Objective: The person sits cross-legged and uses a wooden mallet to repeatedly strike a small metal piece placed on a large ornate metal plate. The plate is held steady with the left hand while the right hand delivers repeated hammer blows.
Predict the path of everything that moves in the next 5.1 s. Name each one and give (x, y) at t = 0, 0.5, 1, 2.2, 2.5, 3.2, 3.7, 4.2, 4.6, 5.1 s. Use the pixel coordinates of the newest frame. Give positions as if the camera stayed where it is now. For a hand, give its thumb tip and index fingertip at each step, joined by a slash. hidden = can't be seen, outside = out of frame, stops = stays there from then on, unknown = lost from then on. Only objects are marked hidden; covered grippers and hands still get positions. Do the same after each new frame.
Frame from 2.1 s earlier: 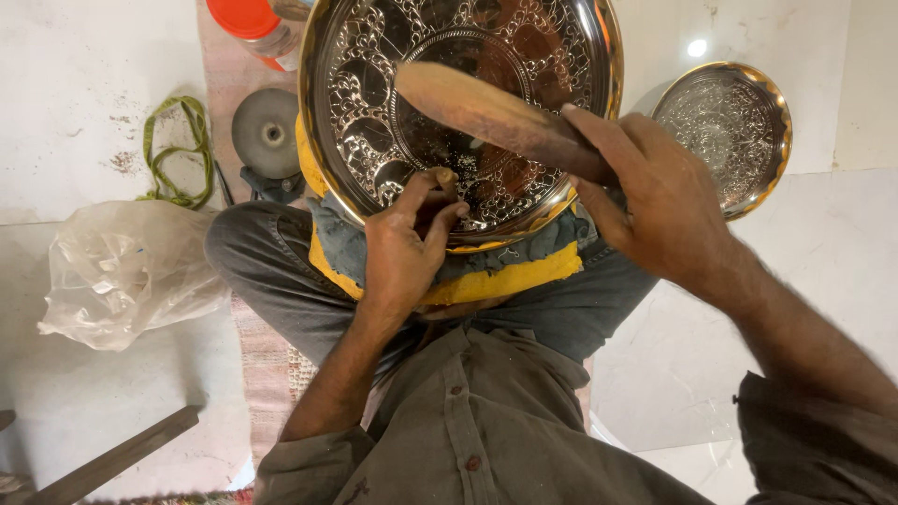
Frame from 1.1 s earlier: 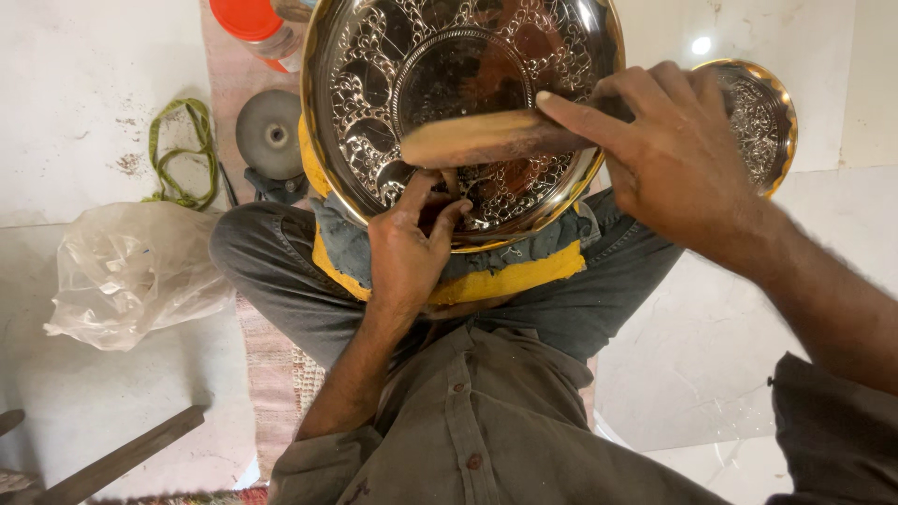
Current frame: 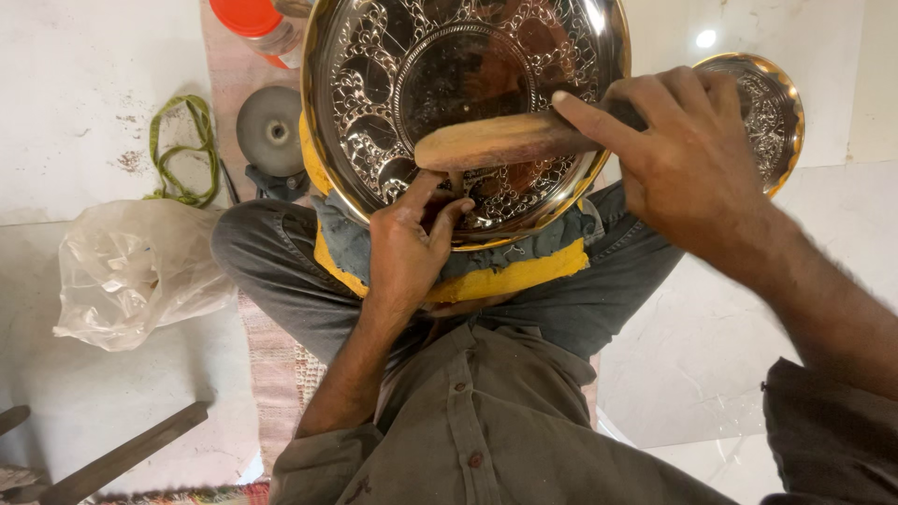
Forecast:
wooden mallet stick: (554, 135) (553, 123) (551, 105) (560, 108) (564, 99) (557, 138) (558, 124) (565, 95) (572, 98) (560, 134)
right hand: (612, 145)/(567, 96) (617, 144)/(581, 88) (617, 145)/(577, 93) (618, 148)/(579, 91) (623, 150)/(614, 75) (609, 157)/(567, 105) (621, 147)/(587, 88) (617, 147)/(590, 87) (612, 160)/(596, 85) (623, 160)/(599, 86)

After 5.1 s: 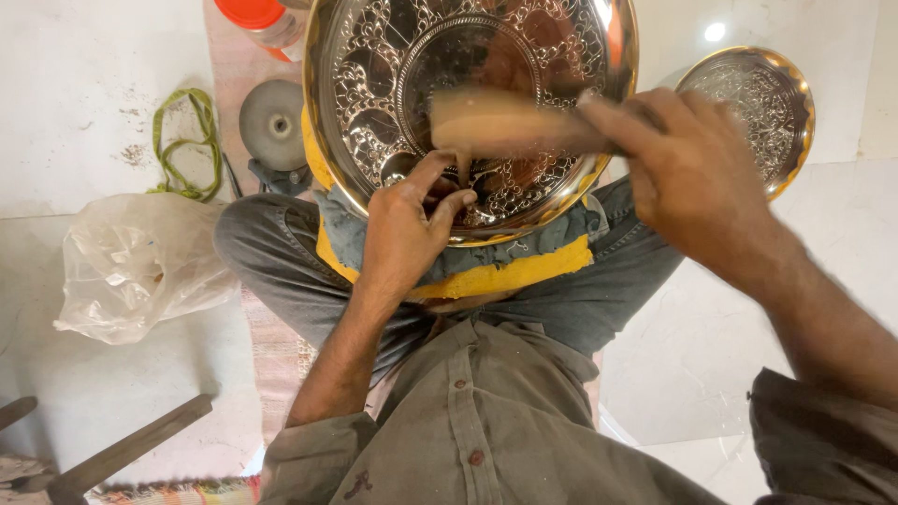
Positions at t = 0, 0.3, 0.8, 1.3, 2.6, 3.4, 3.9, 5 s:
wooden mallet stick: (565, 129) (574, 132) (585, 84) (571, 108) (586, 85) (576, 94) (588, 85) (573, 101)

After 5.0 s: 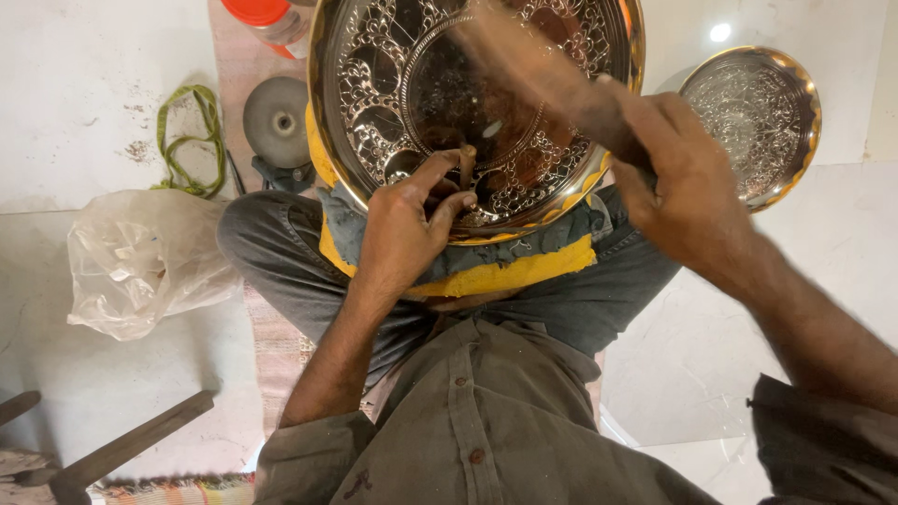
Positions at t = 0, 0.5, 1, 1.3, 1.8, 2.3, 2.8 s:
wooden mallet stick: (578, 100) (573, 113) (580, 115) (589, 134) (586, 132) (588, 106) (586, 124)
small metal punch: (467, 168) (467, 169) (467, 168) (466, 172) (467, 170) (468, 170) (436, 159)
left hand: (470, 197)/(465, 152) (467, 198)/(463, 153) (469, 198)/(465, 151) (468, 196)/(463, 156) (468, 199)/(464, 156) (469, 197)/(466, 156) (446, 183)/(436, 149)
right hand: (620, 159)/(601, 88) (631, 162)/(616, 93) (638, 163)/(630, 97) (645, 154)/(612, 103) (649, 151)/(624, 98) (638, 152)/(623, 96) (654, 168)/(642, 107)

